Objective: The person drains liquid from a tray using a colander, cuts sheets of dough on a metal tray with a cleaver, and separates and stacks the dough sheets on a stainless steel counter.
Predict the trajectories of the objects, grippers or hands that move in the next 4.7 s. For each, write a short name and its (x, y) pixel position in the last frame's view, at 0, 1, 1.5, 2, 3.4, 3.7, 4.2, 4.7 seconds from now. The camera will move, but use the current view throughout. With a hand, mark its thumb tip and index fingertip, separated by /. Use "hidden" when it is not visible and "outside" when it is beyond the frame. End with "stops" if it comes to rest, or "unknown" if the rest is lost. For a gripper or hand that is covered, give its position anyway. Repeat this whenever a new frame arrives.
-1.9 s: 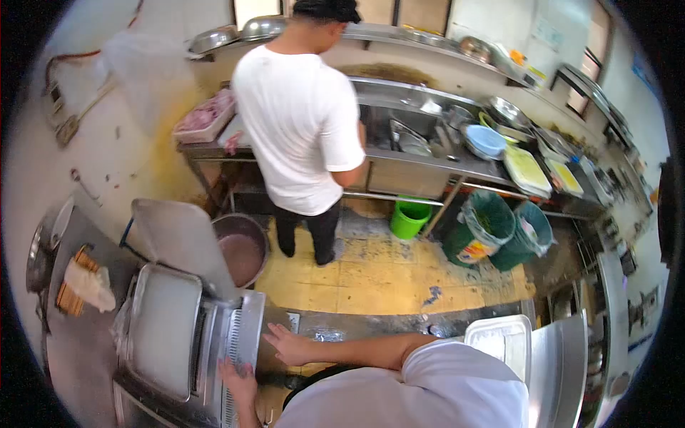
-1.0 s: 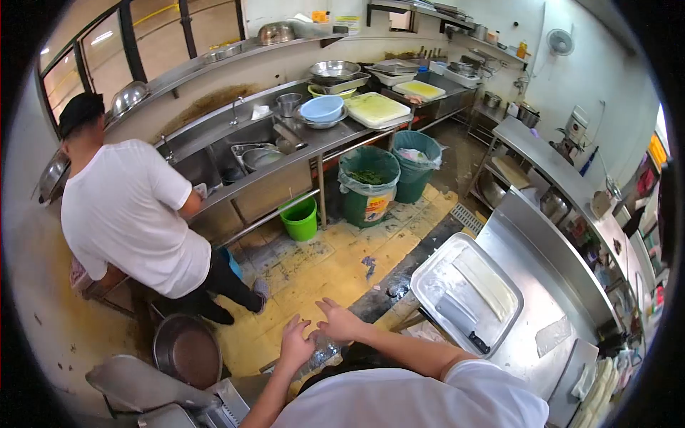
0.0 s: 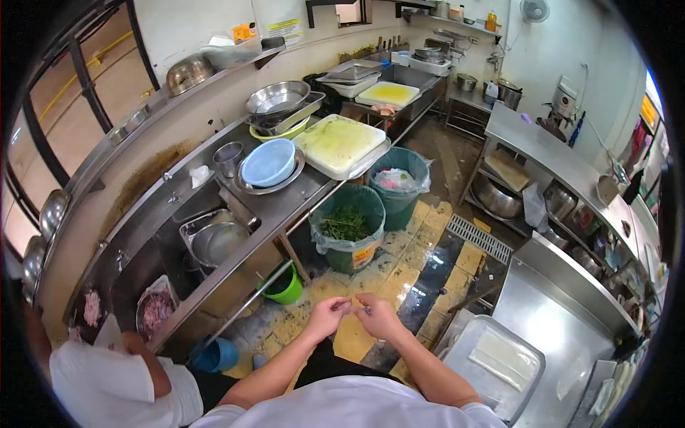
light blue plastic colander: (269, 163) (271, 151) (408, 255) outside hidden hidden hidden hidden
left hand: (348, 305)/(349, 300) (270, 168)/(271, 171) (362, 276)/(369, 272) outside unknown
right hand: (355, 310)/(358, 297) (315, 220)/(320, 217) (411, 322)/(413, 320) unknown

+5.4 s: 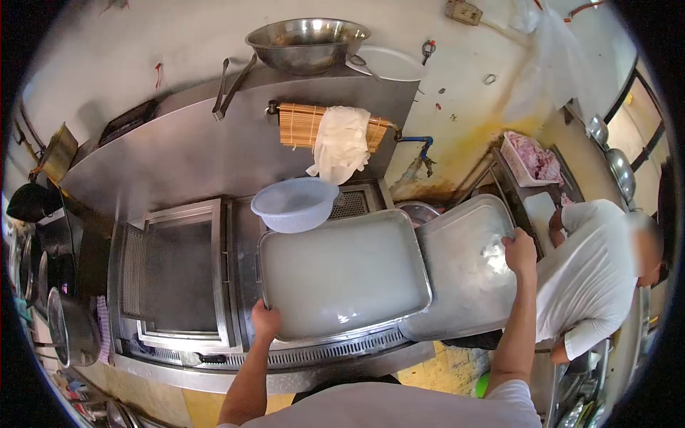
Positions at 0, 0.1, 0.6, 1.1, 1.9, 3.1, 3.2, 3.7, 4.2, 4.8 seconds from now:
flat metal tray: (466, 267) (471, 267) (529, 266) (483, 353) outside hidden hidden hidden hidden hidden
left hand: (275, 308)/(274, 302) (276, 308)/(274, 304) (273, 306)/(259, 301) (345, 329)/(341, 316) outside outside outside unknown
right hand: (508, 239)/(516, 238) (518, 239)/(524, 239) (606, 270)/(609, 269) (523, 383)/(526, 382) outside unknown

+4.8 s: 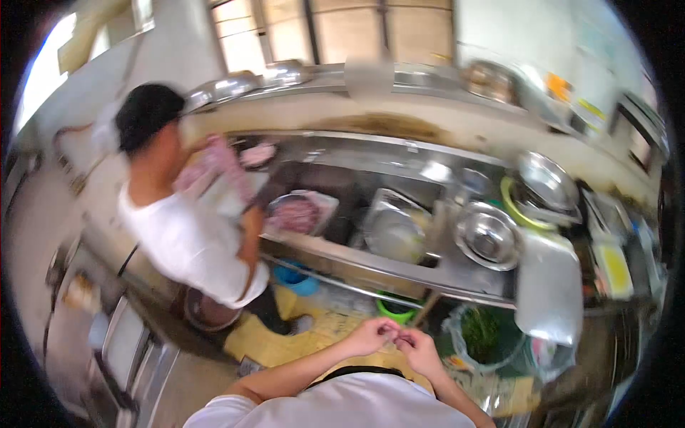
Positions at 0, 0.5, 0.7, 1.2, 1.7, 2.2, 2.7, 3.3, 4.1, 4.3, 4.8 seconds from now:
left hand: (395, 333)/(397, 328) (225, 355)/(227, 351) (188, 366)/(189, 362) (154, 388)/(155, 386) (142, 418)/(145, 419) (138, 418)/(141, 419) (112, 371)/(113, 371) (109, 369)/(108, 367) (116, 374)/(116, 375) (117, 378)/(118, 377) (108, 380)/(110, 379)
right hand: (397, 342)/(396, 336) (234, 361)/(235, 355) (189, 370)/(191, 365) (152, 387)/(154, 388) (135, 408)/(136, 410) (116, 376)/(116, 377) (133, 350)/(136, 349) (125, 317)/(124, 311) (136, 314)/(139, 314) (133, 315)/(134, 315) (134, 322)/(134, 323)

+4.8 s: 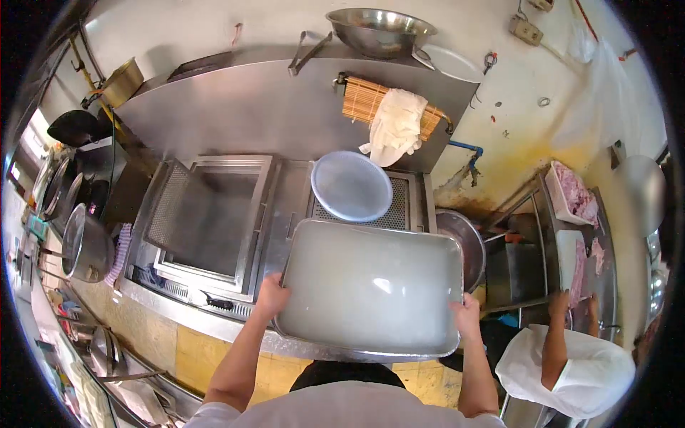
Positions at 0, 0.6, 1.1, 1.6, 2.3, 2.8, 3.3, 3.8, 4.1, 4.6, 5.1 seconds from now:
deep rectangular steel pan: (371, 288) (385, 290) (390, 271) (389, 267) (397, 273) (404, 269) (413, 245) (402, 207) (382, 186) (399, 209) (359, 298)
left hand: (288, 287)/(290, 282) (296, 274)/(299, 266) (308, 251)/(314, 243) (309, 247)/(313, 240) (314, 245)/(317, 244) (322, 230)/(320, 239) (312, 231)/(316, 237) (311, 229)/(315, 234) (311, 242)/(319, 242) (320, 258)/(324, 263) (266, 292)/(268, 291)
right hand: (452, 305)/(449, 302) (474, 320)/(472, 316) (481, 302)/(480, 299) (481, 299)/(480, 295) (499, 300)/(498, 302) (512, 286)/(512, 290) (530, 233)/(528, 241) (500, 109)/(504, 119) (442, 54)/(448, 64) (471, 55)/(477, 70) (470, 322)/(473, 318)

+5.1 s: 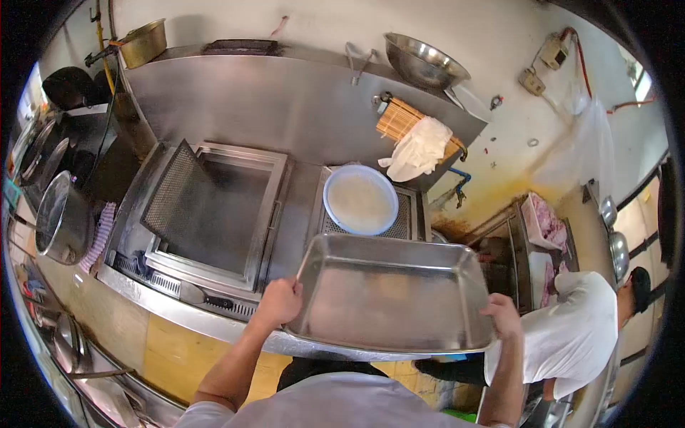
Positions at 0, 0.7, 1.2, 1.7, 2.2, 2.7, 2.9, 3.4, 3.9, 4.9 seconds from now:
light blue plastic colander: (361, 199) (361, 199) (360, 200) (354, 199) (328, 190) (292, 245) (264, 305) (211, 399) outside outside
deep rectangular steel pan: (391, 294) (371, 288) (379, 286) (391, 289) (381, 298) (381, 298) (381, 298) (381, 298) hidden hidden
left hand: (299, 289)/(297, 288) (301, 295)/(299, 287) (310, 300)/(304, 292) (326, 309)/(318, 301) (321, 289)/(306, 280) (259, 389)/(244, 382) (251, 415)/(237, 410) outside outside outside
right hand: (484, 311)/(486, 307) (440, 298)/(443, 298) (383, 215)/(380, 214) (377, 219)/(371, 213) (356, 215)/(348, 205) (331, 278)/(322, 264) (308, 335)/(295, 320) (252, 408)/(236, 397) (275, 424)/(263, 422) outside

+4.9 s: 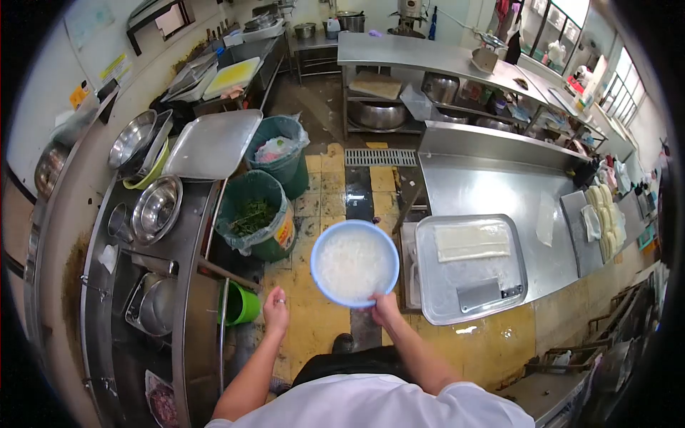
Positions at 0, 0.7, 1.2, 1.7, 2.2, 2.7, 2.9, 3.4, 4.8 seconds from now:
light blue plastic colander: (354, 263) (357, 125) (346, 87) (358, 80) (357, 77) (367, 69) (365, 82) (364, 67) (367, 58)
left hand: (281, 291)/(280, 289) (297, 185)/(291, 182) (299, 140)/(294, 138) (301, 118)/(298, 116) (305, 108)/(302, 106) (317, 106)/(313, 104) stops
right hand: (371, 296)/(370, 288) (370, 142)/(369, 143) (354, 104)/(353, 104) (369, 89)/(371, 93) (360, 92)/(360, 93) (379, 77)/(380, 79) (378, 89)/(377, 92) (367, 81)/(367, 81) (375, 69)/(376, 71)

